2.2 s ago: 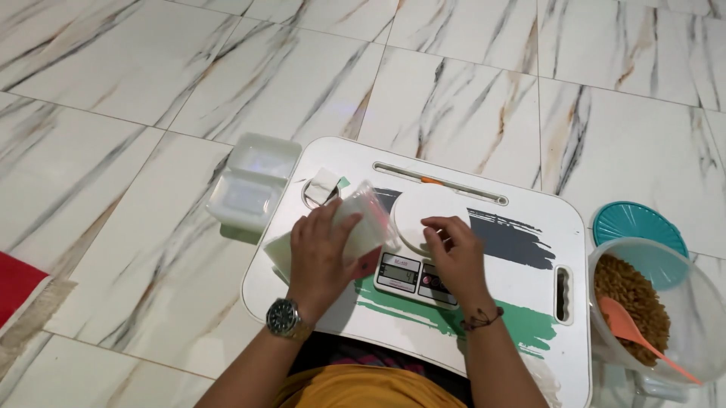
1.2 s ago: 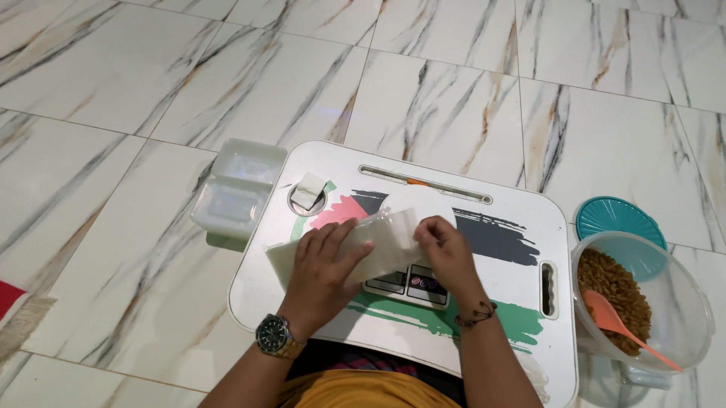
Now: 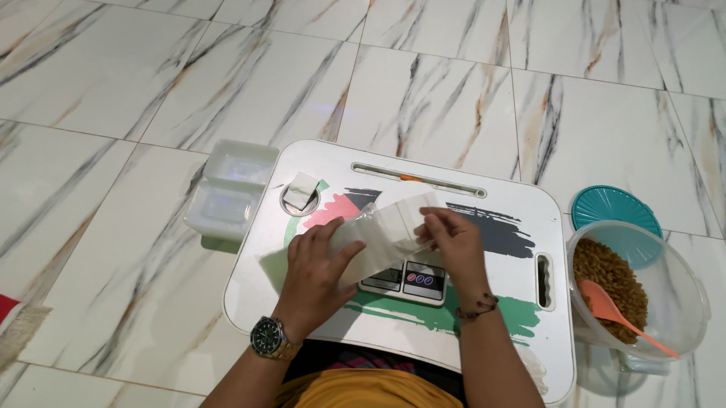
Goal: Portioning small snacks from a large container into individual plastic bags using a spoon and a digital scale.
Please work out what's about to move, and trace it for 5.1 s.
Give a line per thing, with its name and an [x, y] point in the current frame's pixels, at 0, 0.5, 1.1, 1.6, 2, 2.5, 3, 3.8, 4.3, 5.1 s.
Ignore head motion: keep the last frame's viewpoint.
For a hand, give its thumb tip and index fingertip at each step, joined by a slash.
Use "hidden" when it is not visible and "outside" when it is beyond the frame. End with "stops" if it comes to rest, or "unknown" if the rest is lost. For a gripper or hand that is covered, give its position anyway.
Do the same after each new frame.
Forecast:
stack of clear plastic bags: [335, 247] [334, 242] [347, 242] [340, 240] [342, 241] [345, 240] [329, 237] [295, 244] stops
single clear plastic bag: [399, 224] [464, 296] [418, 276] [410, 275] [410, 275] [403, 272] [432, 236] [398, 230] [389, 234] [388, 233]
left hand: [351, 279]/[363, 242] [349, 270]/[355, 236] [367, 270]/[372, 234] [359, 267]/[364, 233] [360, 268]/[368, 235] [365, 268]/[373, 237] [352, 259]/[351, 226] [373, 245]/[374, 241] [397, 243]/[391, 250] [390, 248]/[389, 253]
right hand: [430, 217]/[424, 212] [486, 216]/[472, 243] [438, 221]/[426, 224] [416, 228]/[410, 227] [410, 231]/[407, 235] [396, 244]/[402, 238] [476, 206]/[470, 202] [436, 217]/[423, 225] [409, 231]/[400, 239] [401, 237]/[397, 239]

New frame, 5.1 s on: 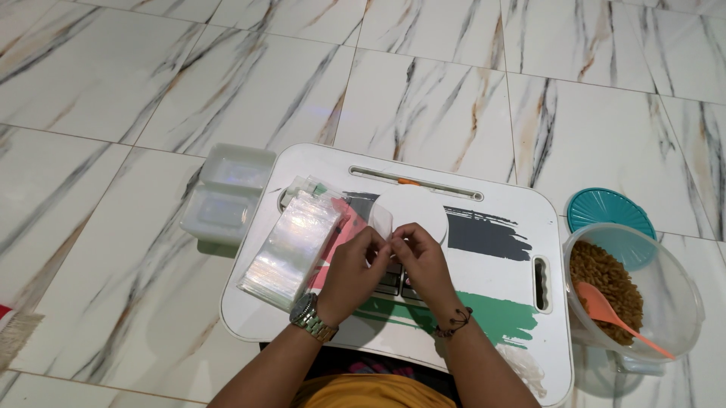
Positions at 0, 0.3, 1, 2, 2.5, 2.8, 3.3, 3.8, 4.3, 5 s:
single clear plastic bag: [383, 233] [386, 236] [385, 238] [386, 232] [382, 228] [383, 229] [382, 231] [384, 229] [383, 234] [387, 258]
left hand: [386, 248]/[385, 253] [388, 255]/[386, 260] [385, 244]/[387, 255] [397, 253]/[386, 262] [385, 246]/[376, 265] [385, 247]/[375, 265] [384, 248]/[376, 265] [386, 241]/[386, 268] [381, 245]/[374, 267] [415, 277]/[393, 220]
right hand: [397, 238]/[393, 239] [398, 240]/[395, 241] [396, 240]/[391, 244] [395, 243]/[389, 263] [395, 239]/[392, 261] [394, 239]/[391, 262] [392, 239]/[390, 263] [399, 238]/[386, 261] [396, 239]/[398, 268] [400, 250]/[390, 245]

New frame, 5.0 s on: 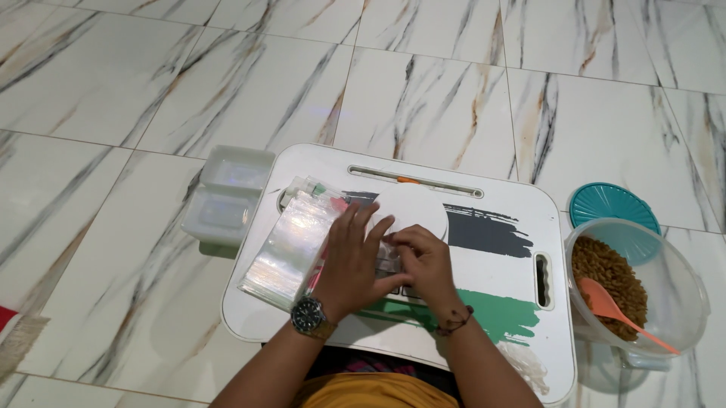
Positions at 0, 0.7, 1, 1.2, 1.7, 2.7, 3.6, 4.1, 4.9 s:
single clear plastic bag: [386, 255] [383, 247] [383, 241] [381, 239] [381, 237] [404, 270] [383, 215] [388, 206] [386, 204]
orange plastic spoon: [614, 311] [614, 311] [614, 311] [614, 311] [614, 311] [614, 311] [619, 292] [639, 283] [635, 281]
left hand: [413, 274]/[390, 217] [382, 259]/[385, 218] [371, 243]/[358, 211] [361, 240]/[352, 209] [359, 251]/[354, 200] [416, 291]/[415, 245] [362, 198]/[396, 178] [365, 190]/[411, 174] [366, 187]/[410, 174]
right hand: [399, 247]/[388, 243] [387, 265]/[384, 238] [392, 261]/[391, 233] [394, 259]/[393, 231] [396, 256]/[395, 228] [408, 283]/[407, 259] [614, 308]/[625, 313] [649, 304]/[633, 306] [648, 303]/[636, 300]

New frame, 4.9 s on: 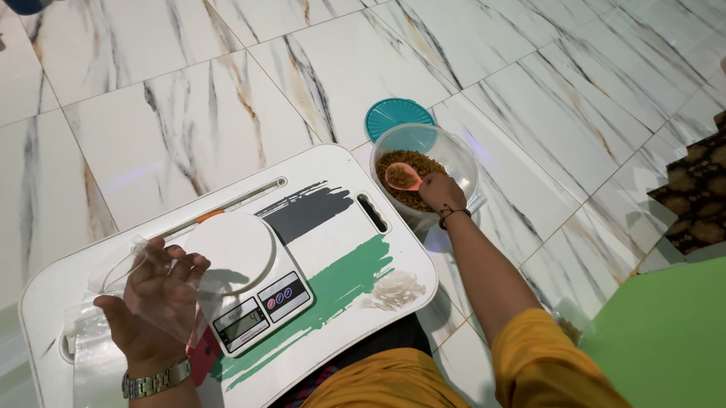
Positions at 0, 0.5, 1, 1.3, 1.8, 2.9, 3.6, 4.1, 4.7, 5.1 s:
single clear plastic bag: [150, 292] [147, 294] [146, 294] [153, 294] [159, 308] [167, 318] [168, 323] [164, 323] [155, 328] [156, 327]
orange plastic spoon: [411, 179] [410, 178] [408, 179] [405, 178] [324, 176] [128, 257] [108, 269] [102, 270] stops
left hand: [98, 302]/[158, 240] [94, 303]/[156, 242] [91, 306]/[154, 244] [103, 303]/[159, 250] [99, 299]/[149, 247] [113, 287]/[168, 258] [104, 288]/[167, 254] [98, 286]/[170, 258] [88, 293]/[168, 273] [93, 292]/[166, 272]
right hand: [427, 187]/[423, 188] [426, 186]/[421, 190] [425, 187]/[423, 199] [418, 183]/[420, 188] [348, 175]/[350, 170] [189, 221]/[188, 215] [175, 227]/[170, 220] stops

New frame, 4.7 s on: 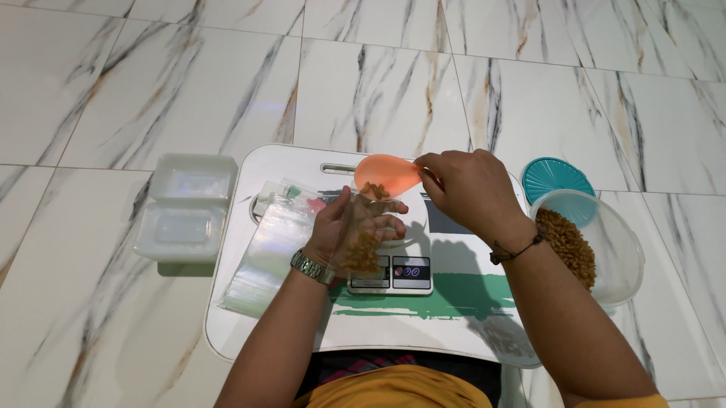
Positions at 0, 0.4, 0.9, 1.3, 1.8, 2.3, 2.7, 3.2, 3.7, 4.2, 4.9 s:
single clear plastic bag: [361, 233] [361, 233] [359, 236] [365, 238] [369, 236] [376, 224] [384, 214] [399, 197] [403, 201] [413, 209] [402, 216]
orange plastic spoon: [397, 175] [396, 175] [410, 169] [533, 183] [566, 259] stops
left hand: [341, 181]/[394, 202] [342, 182]/[394, 200] [342, 187]/[393, 188] [350, 189]/[400, 187] [351, 188]/[403, 188] [343, 180]/[382, 169] [381, 193]/[394, 179] [406, 220]/[401, 209] [411, 233]/[398, 229] [400, 224]/[392, 226] [393, 214]/[388, 201]
right hand: [426, 174]/[421, 167] [427, 176]/[420, 168] [439, 179]/[432, 177] [552, 200]/[546, 198] [584, 266]/[583, 277] [474, 219]/[470, 205] [394, 236]/[397, 214] [402, 228]/[402, 231] [419, 221]/[414, 217] [449, 208]/[448, 204] [431, 227]/[430, 224]

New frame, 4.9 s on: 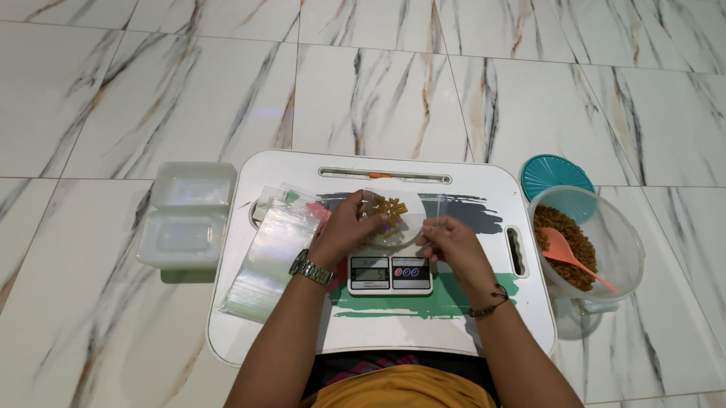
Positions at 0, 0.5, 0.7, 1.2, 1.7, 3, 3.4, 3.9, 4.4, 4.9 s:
single clear plastic bag: [397, 216] [396, 217] [395, 217] [396, 215] [397, 208] [397, 208] [397, 208] [405, 202] [387, 217] [357, 204]
left hand: [386, 216]/[381, 202] [376, 197]/[366, 214] [375, 197]/[362, 213] [362, 191]/[359, 198] [346, 188]/[352, 193] [342, 188]/[348, 191] [344, 188]/[349, 191] [368, 192]/[362, 183] [405, 261]/[384, 179] [323, 196]/[381, 178]
right hand: [426, 227]/[425, 224] [426, 225]/[423, 223] [424, 227]/[421, 226] [425, 225]/[423, 224] [452, 212]/[441, 211] [443, 215]/[438, 211] [440, 215]/[437, 211] [450, 212]/[447, 204] [405, 217]/[399, 205] [566, 236]/[579, 236]

